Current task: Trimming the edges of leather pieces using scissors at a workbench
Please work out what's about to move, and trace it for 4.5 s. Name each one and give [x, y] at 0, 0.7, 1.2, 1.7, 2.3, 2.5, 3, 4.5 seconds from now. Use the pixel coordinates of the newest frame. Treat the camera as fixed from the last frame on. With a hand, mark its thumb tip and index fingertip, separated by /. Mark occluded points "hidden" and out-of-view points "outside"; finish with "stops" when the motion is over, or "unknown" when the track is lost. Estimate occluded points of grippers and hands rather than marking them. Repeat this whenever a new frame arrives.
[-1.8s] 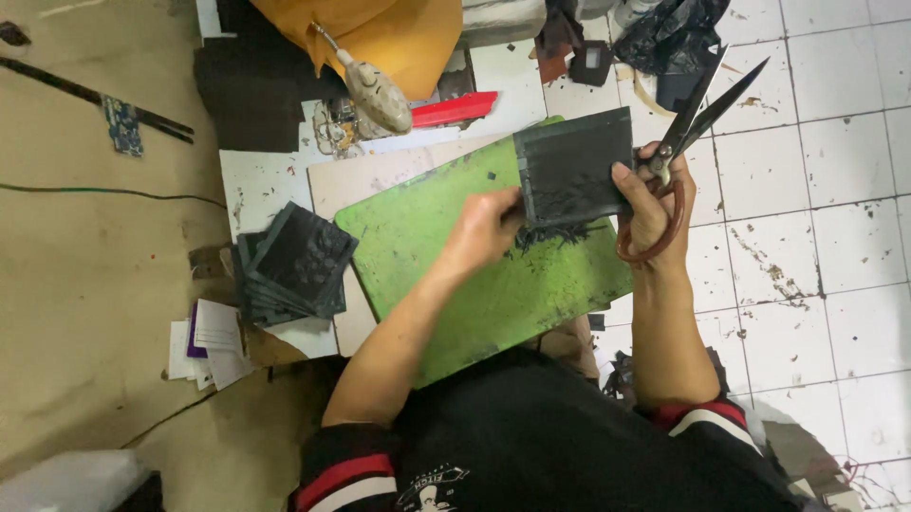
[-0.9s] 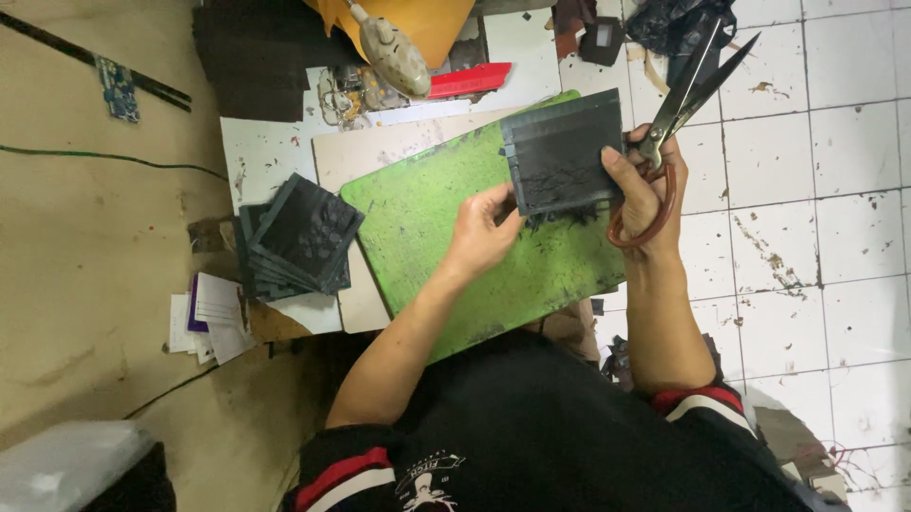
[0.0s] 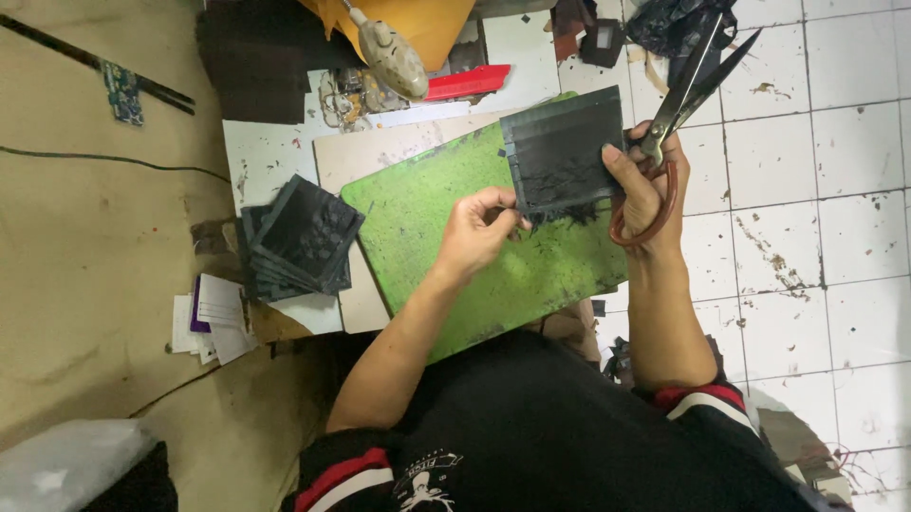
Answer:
scissors with red-brown handles: [653, 144] [658, 142] [581, 153] [435, 240] [426, 248] [446, 235] [449, 227] [446, 225]
black leather piece with grey edges: [564, 151] [567, 149] [502, 177] [423, 210] [428, 206] [431, 210] [431, 207] [429, 194]
left hand: [518, 214]/[527, 210] [539, 216]/[532, 202] [460, 225]/[457, 206] [420, 263]/[413, 243] [418, 254]/[418, 242] [419, 252]/[419, 242] [419, 247]/[427, 248] [421, 238]/[425, 228]
right hand: [611, 146]/[636, 137] [615, 145]/[641, 133] [543, 165]/[567, 153] [407, 255]/[424, 231] [424, 253]/[423, 239] [426, 246]/[428, 231] [431, 243]/[429, 225] [431, 231]/[432, 221]

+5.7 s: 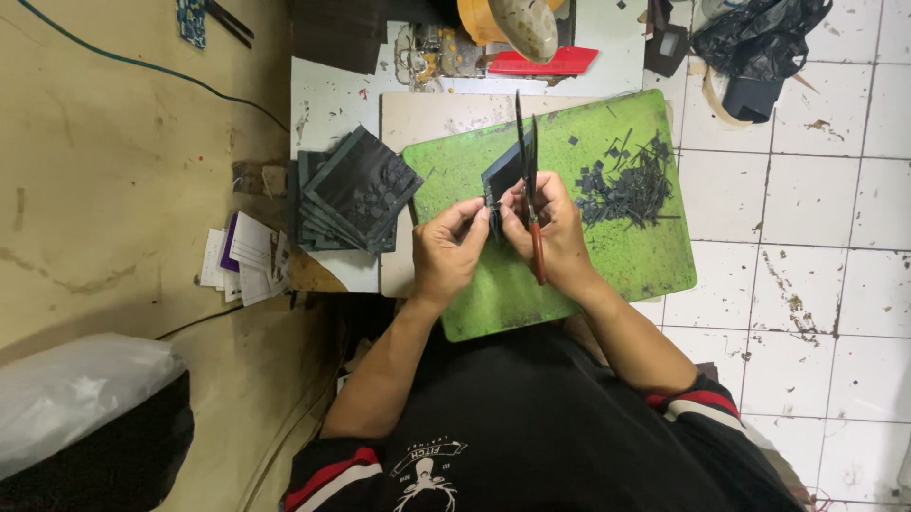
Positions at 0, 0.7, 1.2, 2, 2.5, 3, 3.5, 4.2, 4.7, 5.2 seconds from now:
scissors with red-brown handles: [531, 201] [511, 208] [534, 199] [518, 205] [516, 205] [525, 197] [526, 202] [517, 204] [528, 196] [538, 260]
left hand: [482, 214]/[485, 203] [486, 211]/[486, 202] [483, 206]/[488, 203] [487, 211]/[493, 202] [480, 206]/[487, 203] [481, 201]/[492, 201] [488, 196]/[495, 195] [487, 196]/[496, 191] [484, 190]/[496, 188] [438, 179]/[448, 176]
right hand: [502, 208]/[514, 191] [496, 211]/[504, 199] [503, 206]/[518, 190] [493, 206]/[512, 193] [501, 204]/[507, 196] [500, 201]/[510, 187] [495, 211]/[510, 191] [505, 205]/[513, 195] [502, 196]/[512, 186] [562, 267]/[517, 272]

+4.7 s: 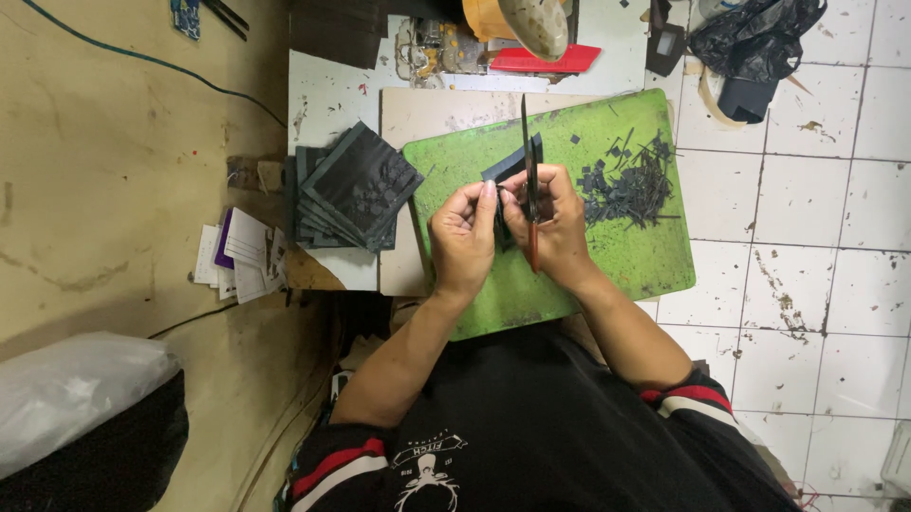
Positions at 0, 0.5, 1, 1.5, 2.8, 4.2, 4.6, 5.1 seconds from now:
scissors with red-brown handles: [532, 193] [542, 258] [524, 289] [524, 277] [530, 276] stops
black leather piece with grey edges: [514, 182] [501, 170] [527, 178] [544, 177] [549, 177] [551, 183] stops
left hand: [488, 187]/[500, 185] [440, 175]/[450, 173] [459, 183]/[470, 184] [476, 182]/[486, 183] [482, 184]/[492, 185] [485, 190]/[493, 190] stops
right hand: [505, 193]/[516, 183] [566, 265]/[520, 271] [557, 284]/[508, 308] [555, 272]/[501, 290] [554, 277]/[513, 296] [549, 267]/[510, 291] [551, 266]/[511, 292] [558, 263]/[513, 289]

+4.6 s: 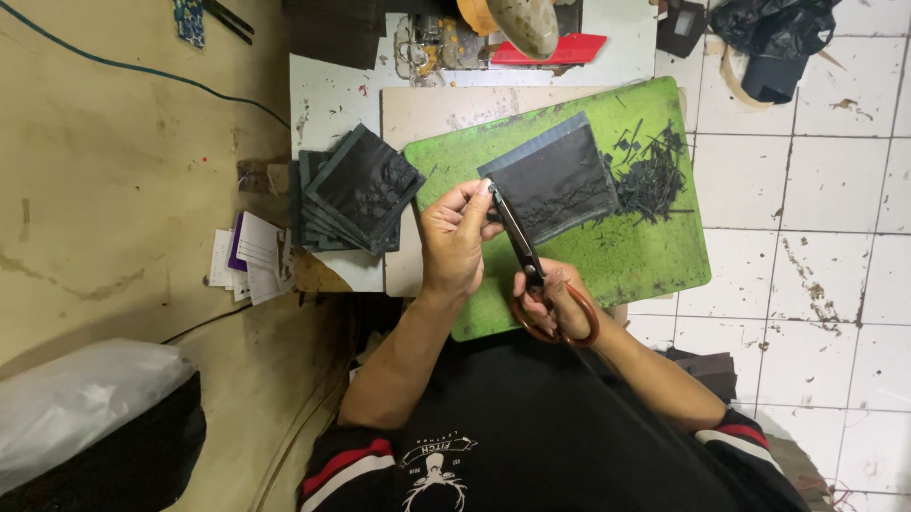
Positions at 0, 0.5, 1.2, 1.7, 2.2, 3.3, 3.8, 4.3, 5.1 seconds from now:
scissors with red-brown handles: [532, 272] [532, 270] [531, 268] [530, 267] [534, 262] [646, 190] [665, 192] [709, 188] [648, 182]
black leather piece with grey edges: [549, 179] [555, 181] [555, 183] [554, 185] [557, 184] [564, 219] [600, 220] [640, 207] [601, 199]
left hand: [484, 189]/[493, 186] [487, 191]/[498, 190] [479, 194]/[492, 194] [490, 189]/[501, 192] [492, 186]/[503, 187] [501, 201]/[513, 201] [552, 206]/[556, 192] [561, 201]/[570, 189] [583, 194]/[590, 190]
right hand: [553, 266]/[514, 292] [560, 262]/[516, 289] [549, 263]/[514, 288] [543, 265]/[514, 289] [550, 261]/[520, 284] [610, 193]/[618, 188] [636, 202]/[646, 195] [674, 195]/[684, 193] [588, 203]/[649, 171]

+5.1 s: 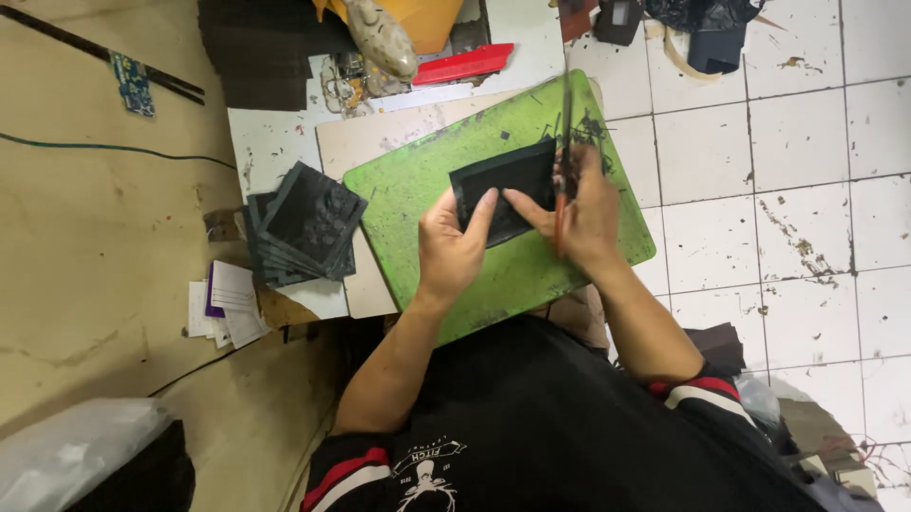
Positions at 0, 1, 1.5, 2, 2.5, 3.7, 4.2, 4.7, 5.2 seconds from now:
scissors with red-brown handles: [564, 168] [528, 204] [495, 229] [482, 214] [482, 198] [477, 201] [475, 199] [478, 198] [510, 159]
black leather piece with grey edges: [510, 191] [296, 228] [302, 217] stops
stack of brown leather pieces: [256, 60] [256, 60] [256, 60] [256, 60] [256, 60] [263, 47] [253, 42] [177, 63] [400, 207]
left hand: [494, 189]/[501, 184] [330, 246]/[231, 246] [360, 237]/[308, 202] [388, 171]/[391, 171] [384, 148]/[382, 156] [267, 46]/[222, 56] [254, 36]/[220, 42] [235, 98]/[202, 93] [481, 230]/[467, 207]
right hand: [513, 197]/[563, 158] [497, 209]/[511, 194] [471, 243]/[478, 229] [464, 226]/[464, 218] [466, 214]/[467, 207] [462, 215]/[461, 210] [456, 216]/[459, 215] [460, 215]/[460, 211] [474, 178]/[483, 163]

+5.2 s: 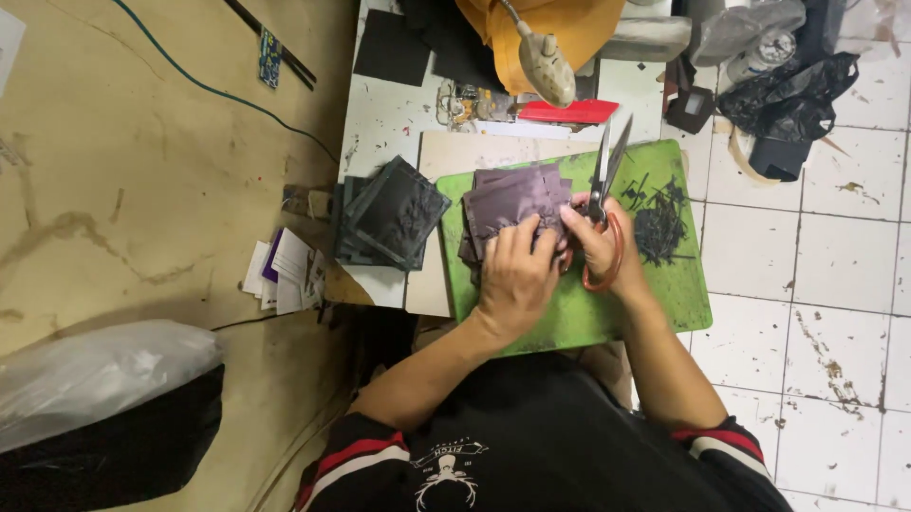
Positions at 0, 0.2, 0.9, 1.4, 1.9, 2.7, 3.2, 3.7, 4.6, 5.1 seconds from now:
scissors with red-brown handles: [596, 203] [593, 200] [559, 225] [578, 227] [608, 228] [614, 218] [587, 233] [535, 262] stops
second black leather piece with grey edges: [393, 48] [393, 48] [396, 59] [383, 80] [548, 240] [547, 236] [526, 230] [534, 230] [537, 228] [547, 224]
left hand: [555, 260]/[551, 235] [509, 201]/[505, 195] [403, 73]/[355, 67] [391, 94]/[382, 99] [531, 281]/[529, 255] [505, 269]/[502, 251] [499, 261]/[498, 247] [515, 269]/[517, 256] [517, 266]/[517, 256] [523, 266]/[523, 257]
right hand: [560, 212]/[569, 201] [562, 213]/[569, 196] [536, 237]/[564, 218] [552, 240]/[573, 228] [575, 240]/[585, 222] [580, 231]/[594, 213] [554, 234]/[573, 222] [521, 267]/[531, 256] [529, 256]/[529, 246] [530, 263]/[536, 253]

